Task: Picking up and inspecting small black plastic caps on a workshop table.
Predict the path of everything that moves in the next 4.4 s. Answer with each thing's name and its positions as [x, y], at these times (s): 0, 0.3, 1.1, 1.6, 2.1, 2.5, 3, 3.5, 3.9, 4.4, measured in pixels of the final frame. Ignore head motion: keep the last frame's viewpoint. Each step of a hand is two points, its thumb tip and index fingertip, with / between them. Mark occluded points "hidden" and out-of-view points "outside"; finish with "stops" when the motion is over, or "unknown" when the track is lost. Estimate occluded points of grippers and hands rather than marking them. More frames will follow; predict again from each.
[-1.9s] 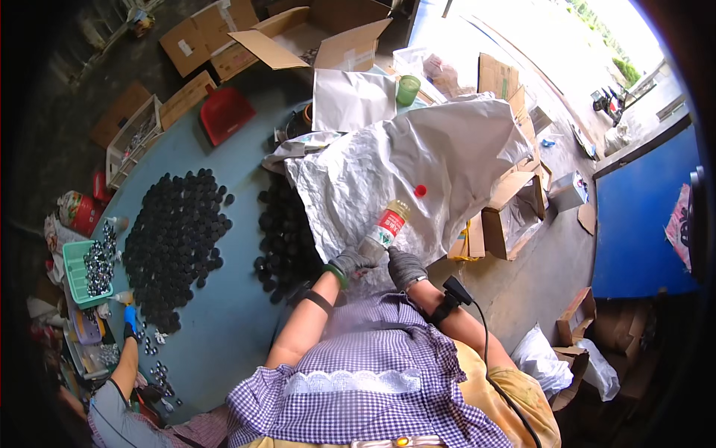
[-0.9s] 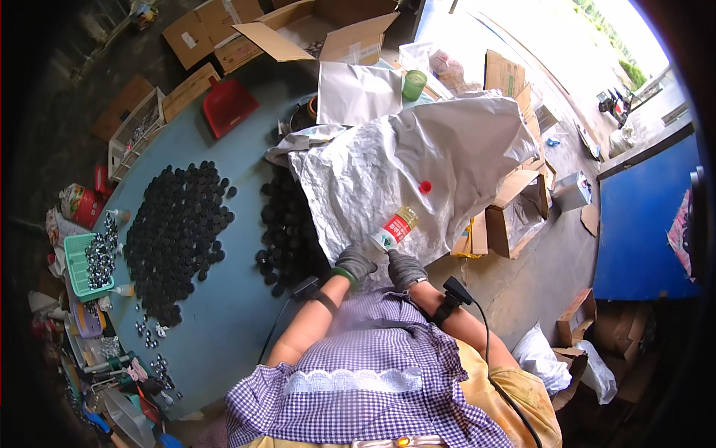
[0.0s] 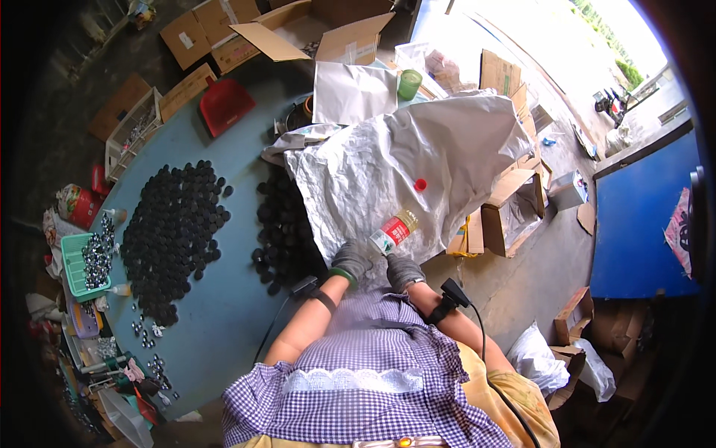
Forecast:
plastic bottle with red label: [395, 231] [397, 232] [382, 216] [387, 220] [389, 229] [399, 218] [431, 262] stops
clear plastic bottle bottom: hidden hidden hidden hidden hidden [353, 243] [316, 263] [312, 268] [311, 268] [330, 283]
yellow utility knife: hidden hidden [388, 247] [384, 244] [380, 242] [377, 240] [356, 240] [383, 243] [410, 236] [404, 226]
left hand: [370, 256]/[363, 243] [375, 258]/[366, 238] [368, 254]/[364, 245] [371, 257]/[363, 238] [370, 261]/[366, 242] [364, 262]/[355, 237] [324, 260]/[322, 249] [308, 262]/[321, 262] [313, 271]/[316, 260] [345, 290]/[335, 270]
right hand: [393, 265]/[389, 259] [394, 262]/[390, 256] [395, 258]/[395, 256] [391, 255]/[390, 251] [383, 254]/[379, 248] [382, 250]/[382, 247] [345, 248]/[345, 239] [373, 248]/[373, 240] [406, 234]/[409, 228] [350, 268]/[360, 237]

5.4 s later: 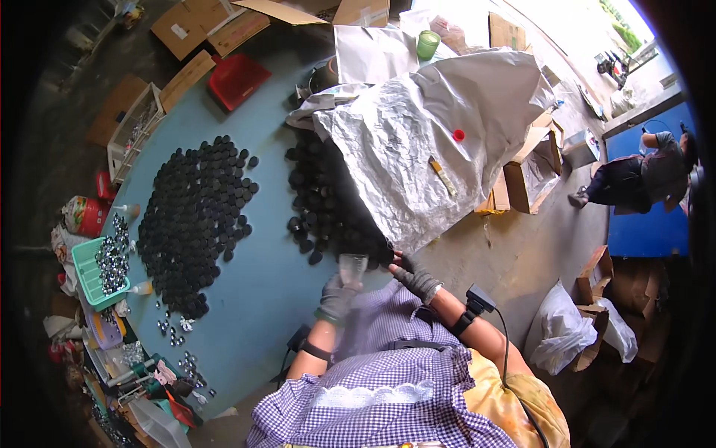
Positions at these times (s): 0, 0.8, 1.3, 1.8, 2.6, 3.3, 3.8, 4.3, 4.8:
plastic bottle with red label: [461, 215] [461, 215] [461, 215] [427, 228] [443, 236] [508, 238] [498, 229] [478, 219] [521, 223]
clear plastic bottle bottom: [352, 270] [420, 279] [450, 273] [439, 260] [440, 265] [479, 197] [458, 192] [419, 235] [483, 195]
left hand: [361, 284]/[353, 274] [423, 290]/[424, 290] [454, 282]/[449, 279] [446, 260]/[437, 263] [447, 266]/[441, 271] [488, 214]/[485, 212] [459, 202]/[463, 201] [436, 236]/[435, 235] [487, 207]/[485, 200]
right hand: [390, 268]/[393, 253] [471, 253]/[468, 254] [482, 228]/[481, 227] [430, 237]/[435, 238] [445, 234]/[445, 231] [506, 245]/[502, 236] [501, 232]/[494, 224] [484, 227]/[475, 215] [525, 223]/[518, 214]

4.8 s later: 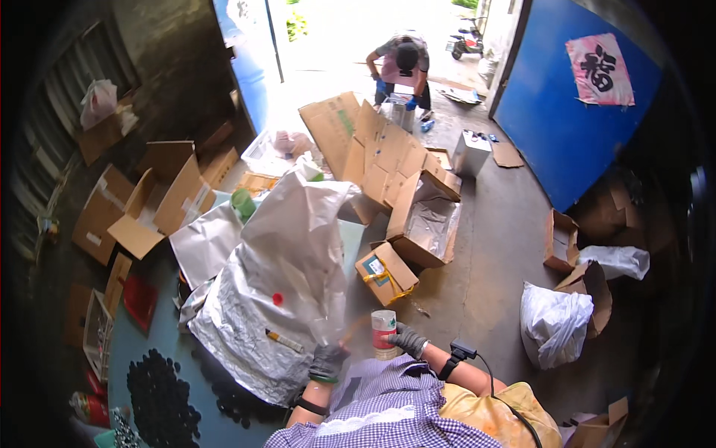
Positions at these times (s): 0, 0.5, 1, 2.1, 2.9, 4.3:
plastic bottle with red label: [384, 335] [486, 287] [532, 267] [567, 168] [534, 109] [460, 40]
clear plastic bottle bottom: [329, 335] [453, 278] [503, 238] [541, 144] [508, 90] [452, 50]
left hand: [337, 343]/[335, 335] [462, 293]/[458, 290] [509, 251]/[506, 252] [547, 153]/[545, 154] [514, 94]/[514, 96] [454, 49]/[453, 51]
right hand: [382, 338]/[379, 326] [485, 289]/[480, 283] [531, 268]/[528, 268] [567, 172]/[566, 174] [534, 111]/[532, 114] [463, 40]/[457, 45]

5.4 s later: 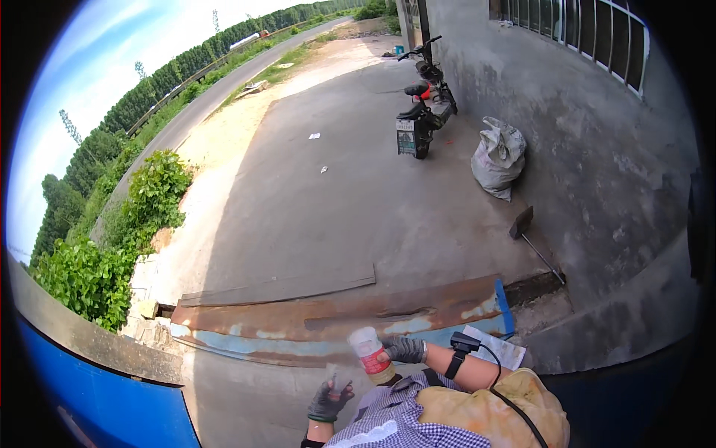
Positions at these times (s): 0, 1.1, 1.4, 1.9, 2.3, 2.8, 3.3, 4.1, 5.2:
plastic bottle with red label: [373, 356] [427, 131] [469, 121] [508, 132] [526, 131] [523, 101] hidden hidden hidden
clear plastic bottle bottom: [338, 379] [383, 133] [426, 104] [486, 117] [499, 131] [496, 98] [500, 91] [498, 99] [475, 168]
white woven trash sack: [499, 158] [499, 158] [499, 158] [499, 158] [503, 156] [503, 132] [510, 132] [513, 138] [513, 138]
left hand: [329, 384]/[344, 378] [379, 131]/[386, 138] [423, 101]/[430, 110] [484, 113]/[486, 121] [496, 130]/[497, 133] [496, 96]/[497, 100] [500, 88]/[502, 94] [500, 96]/[495, 101] [482, 164]/[476, 173]
right hand: [377, 360]/[361, 353] [428, 128]/[424, 132] [469, 119]/[469, 123] [509, 129]/[509, 134] [523, 128]/[526, 133] [517, 99]/[524, 102] [507, 114]/[515, 116] [496, 100]/[508, 104] [471, 163]/[476, 176]

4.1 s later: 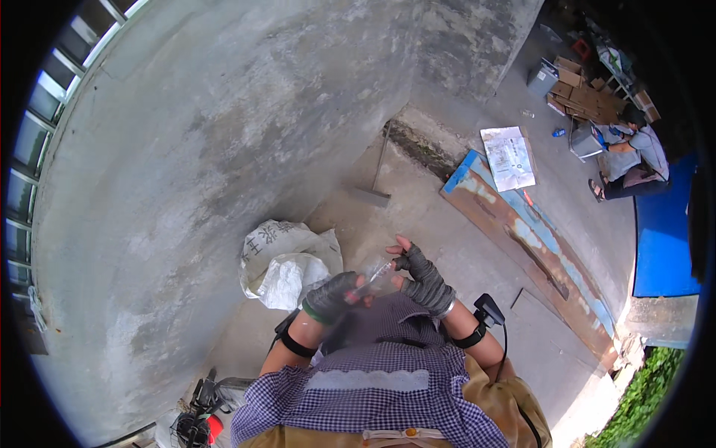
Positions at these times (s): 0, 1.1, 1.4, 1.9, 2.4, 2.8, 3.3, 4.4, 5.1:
clear plastic bottle bottom: [378, 279] [570, 219] [602, 204] [624, 198] [634, 180] [638, 159] [635, 130] [556, 60] hidden
left hand: [358, 277]/[370, 289] [564, 213]/[559, 219] [606, 201]/[600, 207] [625, 202]/[621, 199] [627, 174]/[621, 173] [634, 157]/[632, 156] [638, 137]/[636, 135] [559, 64]/[559, 66] unknown
right hand: [395, 278]/[402, 237] [575, 223]/[579, 209] [603, 218]/[608, 210] [630, 204]/[630, 200] [639, 183]/[636, 185] [642, 160]/[641, 161] [635, 140]/[632, 139] [575, 92]/[574, 95] [563, 67]/[562, 71]

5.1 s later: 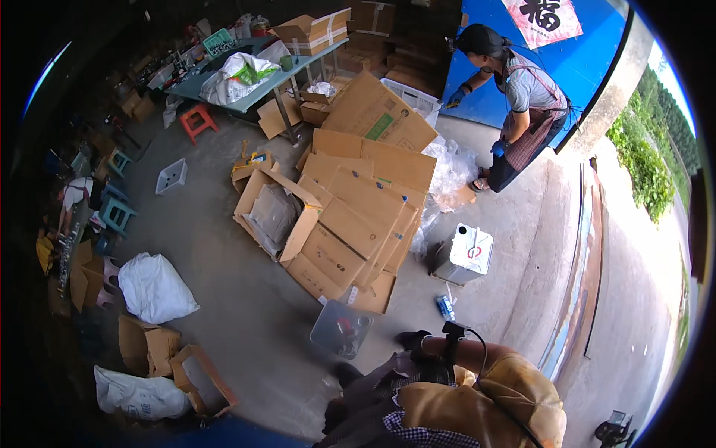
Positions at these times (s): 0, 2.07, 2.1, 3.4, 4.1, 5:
clear plastic bottle bottom: hidden [313, 337] [314, 333] [343, 376] [355, 383] [361, 386]

